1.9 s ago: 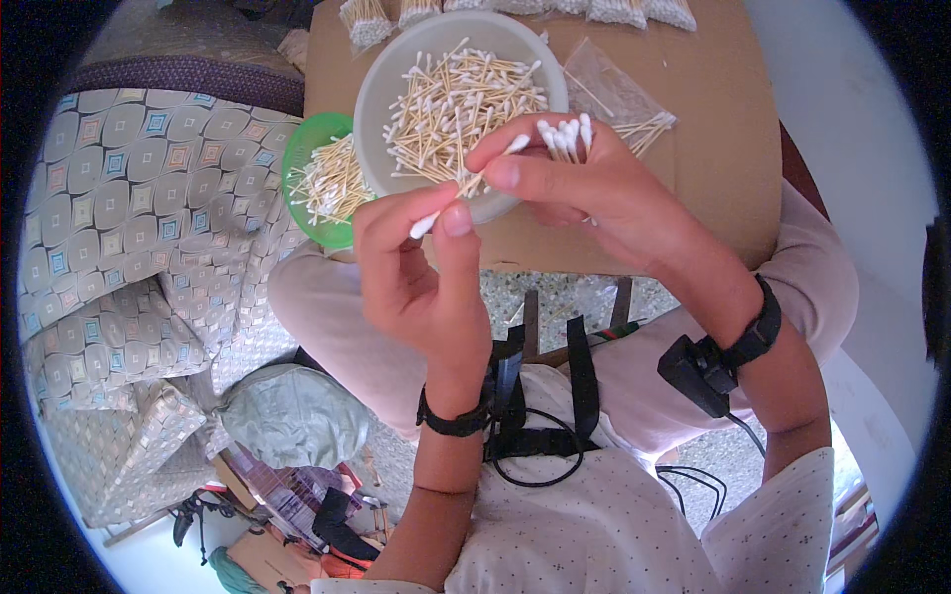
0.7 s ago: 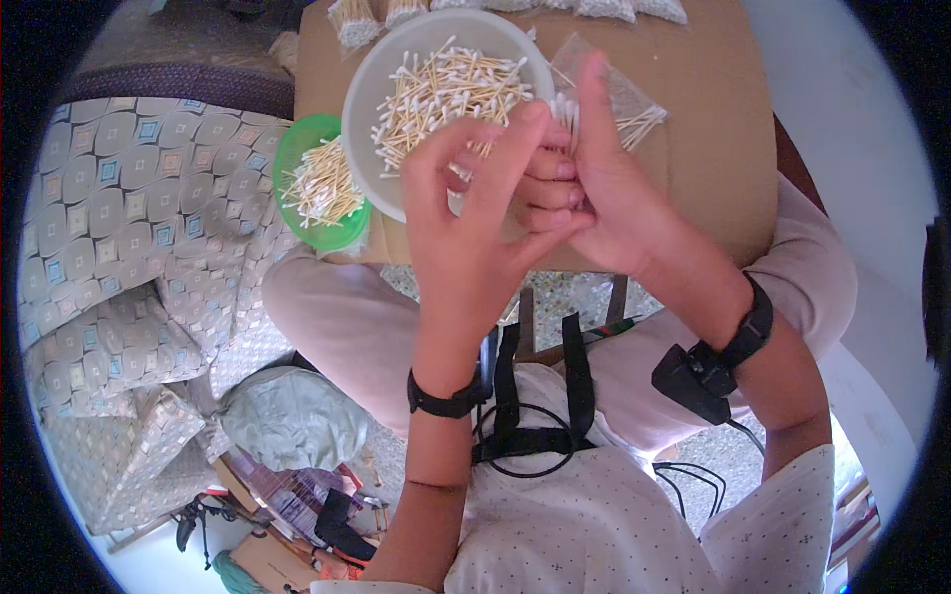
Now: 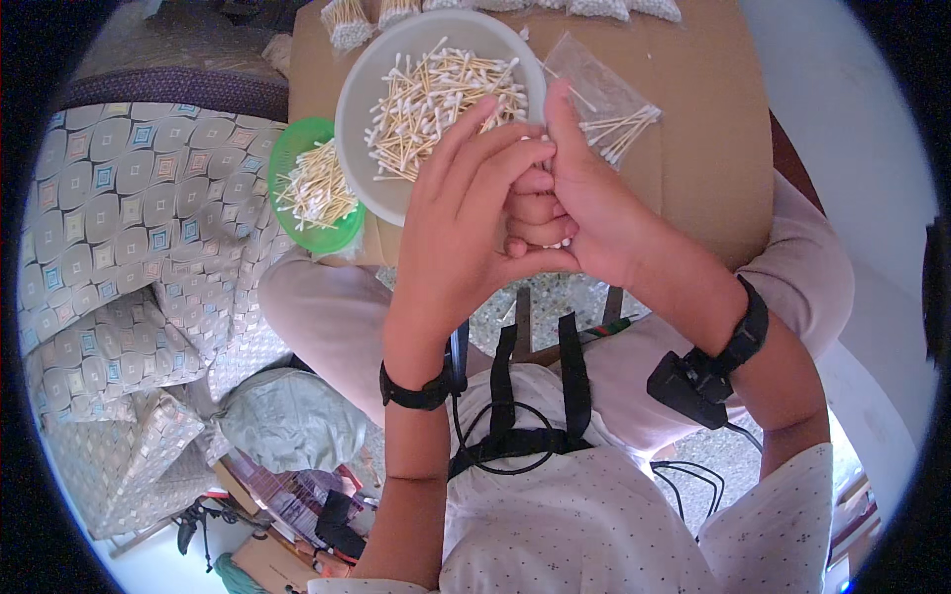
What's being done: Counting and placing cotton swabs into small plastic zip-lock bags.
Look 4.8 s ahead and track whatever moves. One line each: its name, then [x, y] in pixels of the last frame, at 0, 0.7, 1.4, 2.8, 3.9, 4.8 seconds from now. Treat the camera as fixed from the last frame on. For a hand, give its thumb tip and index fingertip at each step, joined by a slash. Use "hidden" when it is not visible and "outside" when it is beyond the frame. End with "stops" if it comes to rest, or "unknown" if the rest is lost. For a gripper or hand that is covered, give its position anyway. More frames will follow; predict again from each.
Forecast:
clear zip-lock bag: [602, 95] [602, 95] hidden [577, 55] [498, 214] [492, 190]
bunch of cotton swabs: [562, 238] [583, 173] hidden [627, 48] [578, 219] [541, 291]
small cluster of cotton swabs: [621, 132] [621, 132] hidden [583, 89] [487, 262] [454, 232]
left hand: [554, 246]/[545, 148] [479, 156]/[469, 140] [161, 294]/[354, 40] [413, 466]/[422, 448] [462, 218]/[461, 195] [422, 240]/[444, 195]
right hand: [559, 85]/[556, 185] [561, 56]/[580, 107] [559, 67]/[562, 138] [578, 65]/[601, 45] [496, 231]/[522, 179] [471, 273]/[505, 244]

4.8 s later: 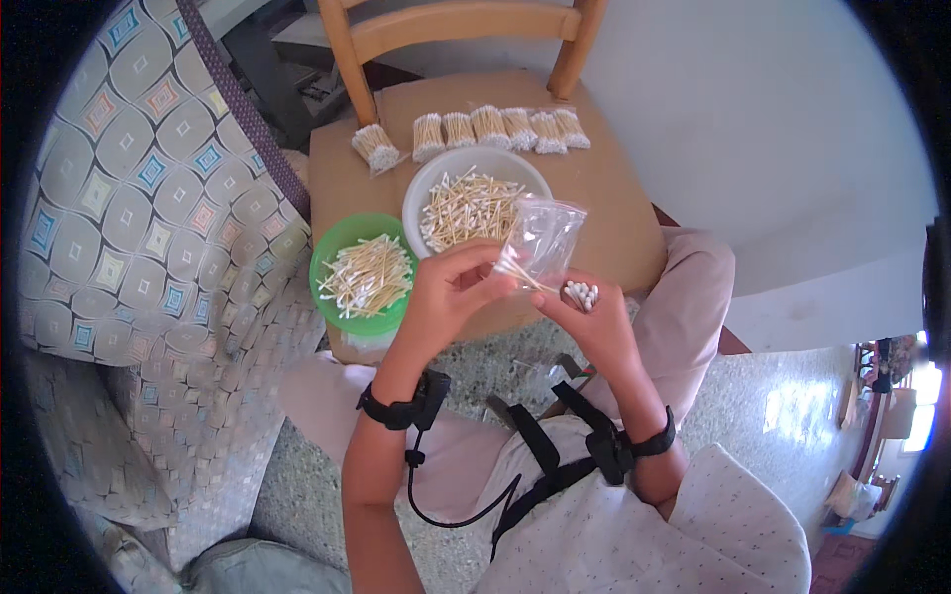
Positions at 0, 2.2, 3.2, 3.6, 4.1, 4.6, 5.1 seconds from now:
clear zip-lock bag: [539, 245] [543, 289] [525, 281] [534, 274] [529, 247] [531, 245] [541, 248]
bunch of cotton swabs: [581, 296] [569, 303] [555, 303] [578, 292] [602, 293] [624, 284] [626, 272]
small cluster of cotton swabs: [522, 275] [524, 302] [505, 302] [521, 293] [523, 266] [519, 261] hidden
left hand: [506, 280]/[508, 255] [494, 272]/[491, 263] [472, 250]/[471, 239] [480, 245]/[497, 228] [485, 245]/[493, 247] [480, 240]/[485, 233] [507, 261]/[457, 186]
right hand: [537, 300]/[545, 283] [527, 300]/[526, 285] [534, 291]/[522, 284] [551, 286]/[536, 278] [578, 270]/[562, 264] [598, 259]/[588, 256] [576, 262]/[583, 238]

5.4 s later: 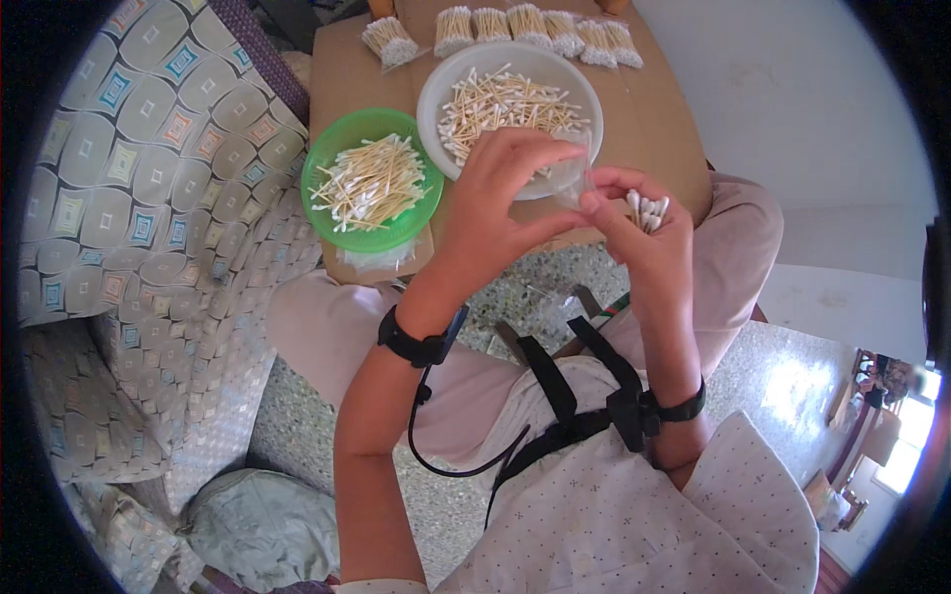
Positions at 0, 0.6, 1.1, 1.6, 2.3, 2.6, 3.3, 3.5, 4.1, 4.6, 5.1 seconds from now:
clear zip-lock bag: [572, 171] [586, 177] [588, 184] [592, 213] [593, 219] [594, 215] [594, 216] [602, 213] [604, 213] [603, 207] [596, 203]
bunch of cotton swabs: [645, 212] [648, 201] [680, 225] [652, 199] [648, 202] [636, 204] [629, 201] [634, 199] [633, 202] [636, 197] [628, 196]
left hand: [586, 216]/[573, 155] [563, 203]/[563, 180] [569, 213]/[561, 199] [593, 236]/[580, 224] [597, 242]/[586, 227] [595, 237]/[583, 219] [596, 230]/[584, 215] [592, 231]/[583, 218] [592, 233]/[585, 217] [596, 230]/[584, 211] [591, 223]/[573, 209]
right hand: [593, 199]/[596, 177] [616, 187]/[609, 190] [713, 171]/[690, 172] [727, 173]/[683, 166] [722, 177]/[681, 172] [699, 173]/[659, 167] [690, 162]/[650, 162] [697, 162]/[656, 159] [689, 155]/[642, 143] [690, 149]/[650, 159] [687, 152]/[639, 159]

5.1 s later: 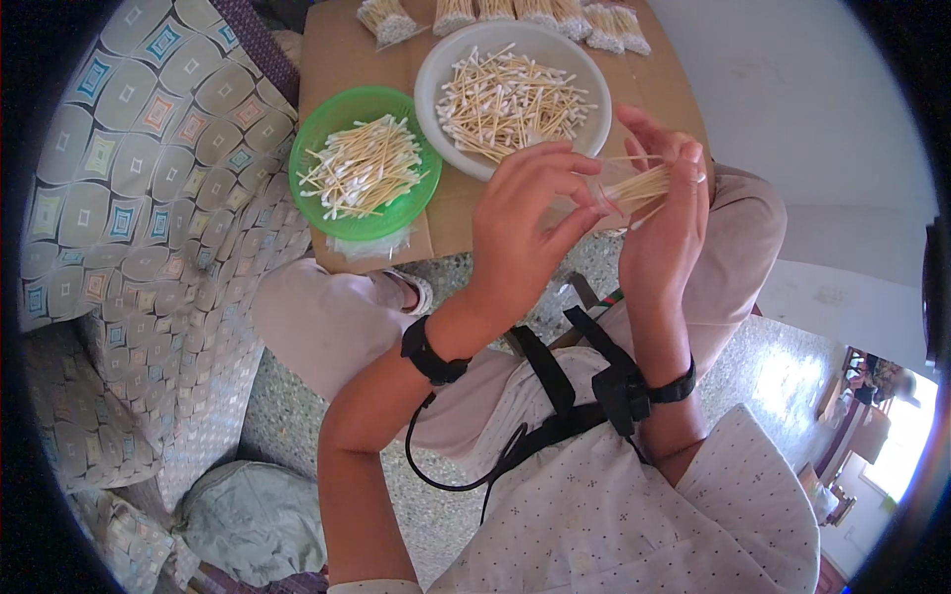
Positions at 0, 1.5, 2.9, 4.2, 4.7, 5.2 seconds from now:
clear zip-lock bag: [606, 193] [617, 194] [578, 181] [564, 181] [566, 179] [579, 168]
bunch of cotton swabs: [640, 187] [674, 204] [626, 165] [598, 152] [588, 155] [583, 147]
left hand: [600, 214]/[582, 198] [598, 213]/[582, 201] [597, 209]/[578, 185] [587, 184]/[559, 177] [585, 181]/[558, 180] [584, 171]/[557, 156]
right hand: [705, 146]/[653, 149] [761, 228]/[716, 195] [608, 143]/[595, 89] [626, 144]/[577, 104] [627, 153]/[567, 119] [612, 160]/[589, 153]

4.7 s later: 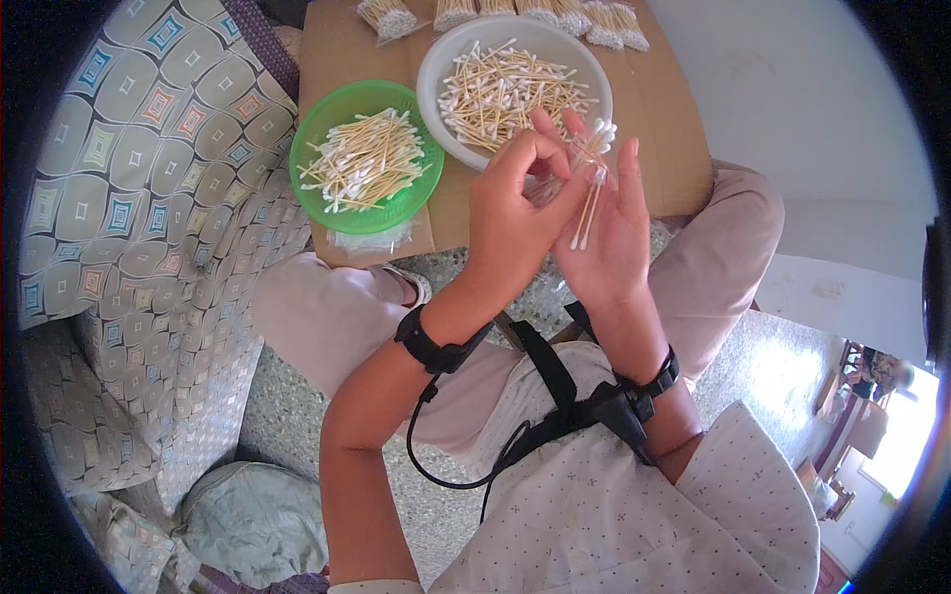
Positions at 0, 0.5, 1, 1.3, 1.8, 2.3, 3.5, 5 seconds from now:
clear zip-lock bag: [568, 172] [580, 162] [564, 134] [550, 159] [557, 164] [551, 167] [549, 201] [552, 168]
bunch of cotton swabs: [590, 148] [585, 141] [565, 114] [557, 159] [548, 158] [539, 158] [549, 204] [557, 168]
left hand: [587, 175]/[560, 174] [586, 164]/[559, 150] [559, 139]/[513, 69] [507, 98]/[507, 65] [505, 107]/[510, 99] [511, 123]/[498, 116] [548, 185]/[555, 174] [516, 135]/[521, 129]
right hand: [629, 146]/[568, 114] [612, 154]/[589, 148] [550, 177]/[552, 165] [552, 187]/[541, 168] [578, 170]/[543, 169] [563, 182]/[535, 176] [553, 216]/[537, 210] [556, 204]/[535, 207]

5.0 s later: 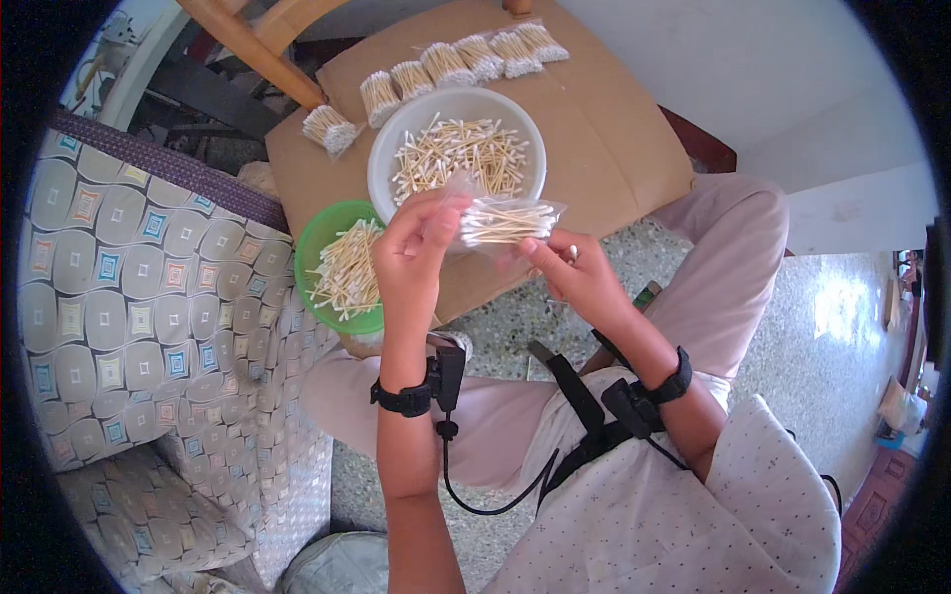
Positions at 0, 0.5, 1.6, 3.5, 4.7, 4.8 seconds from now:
clear zip-lock bag: [502, 226] [465, 239] [502, 246] [438, 255] [435, 282] [433, 272]
bunch of cotton swabs: [507, 224] [476, 237] hidden [443, 254] [439, 277] [438, 266]
left hand: [454, 215]/[461, 204] [487, 243]/[469, 203] [532, 252]/[521, 211] [399, 248]/[387, 243] [412, 312]/[378, 298] [417, 305]/[379, 289]
right hand: [518, 256]/[506, 262] [661, 171]/[609, 176] [516, 181]/[492, 169] [558, 306]/[553, 300] [490, 308]/[495, 307] [490, 316]/[495, 315]

